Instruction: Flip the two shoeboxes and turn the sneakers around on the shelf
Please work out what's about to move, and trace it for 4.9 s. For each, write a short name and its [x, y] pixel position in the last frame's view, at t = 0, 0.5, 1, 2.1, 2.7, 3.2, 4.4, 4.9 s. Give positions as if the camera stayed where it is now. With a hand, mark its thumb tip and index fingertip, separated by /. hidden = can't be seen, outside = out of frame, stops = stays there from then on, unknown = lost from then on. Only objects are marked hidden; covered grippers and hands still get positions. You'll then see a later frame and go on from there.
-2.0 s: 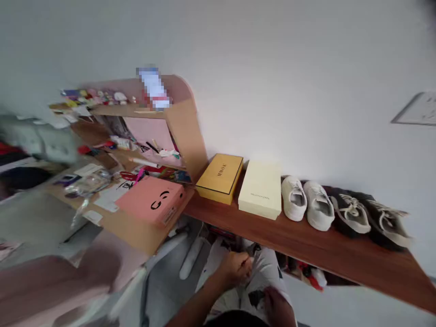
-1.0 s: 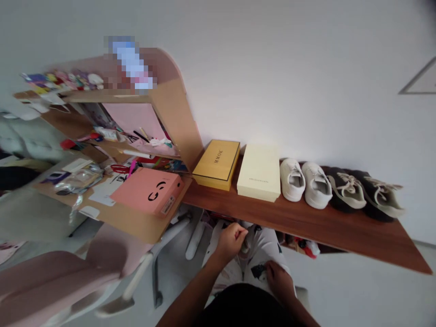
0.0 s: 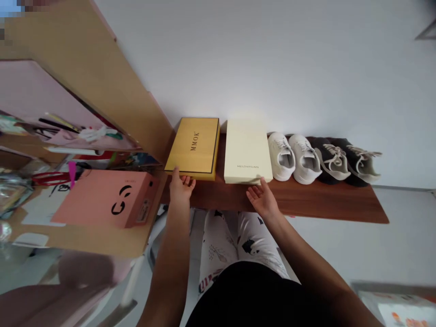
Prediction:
yellow shoebox: [194, 147] [192, 136] [176, 120] [199, 144] [204, 142] stops
white sneaker: [305, 159] [305, 159] [305, 159] [305, 159] [305, 159] [301, 157] [315, 151] [315, 151]
black sneaker with beige laces: [358, 163] [358, 163] [358, 163] [358, 163] [358, 163] [358, 163] [349, 162] [353, 159]
left hand: [179, 169]/[180, 174] [183, 168]/[181, 173] [183, 168]/[172, 167] [200, 189]/[208, 187] [255, 189]/[260, 172] [247, 175]/[253, 163] unknown
right hand: [263, 180]/[258, 185] [261, 173]/[260, 178] [280, 158]/[284, 168] [237, 194]/[233, 191] [313, 190]/[309, 180] [309, 177]/[305, 178] [372, 178]/[368, 175] [362, 166]/[359, 173]

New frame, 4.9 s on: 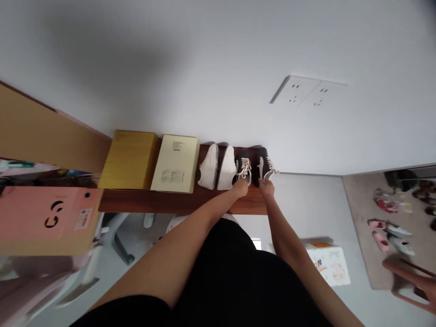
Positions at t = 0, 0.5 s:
left hand: [251, 188]/[253, 185] [246, 183]/[243, 177]

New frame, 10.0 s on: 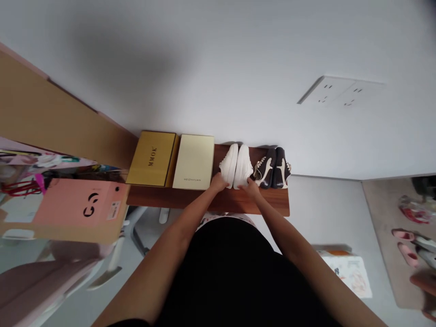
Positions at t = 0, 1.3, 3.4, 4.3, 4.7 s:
left hand: [229, 187]/[223, 177] [229, 178]/[229, 176] [269, 180]/[268, 179] [163, 190]/[165, 194] [147, 178]/[149, 182]
right hand: [240, 186]/[244, 185] [234, 181]/[235, 180] [277, 183]/[275, 182] [220, 203]/[221, 202] [196, 183]/[198, 184]

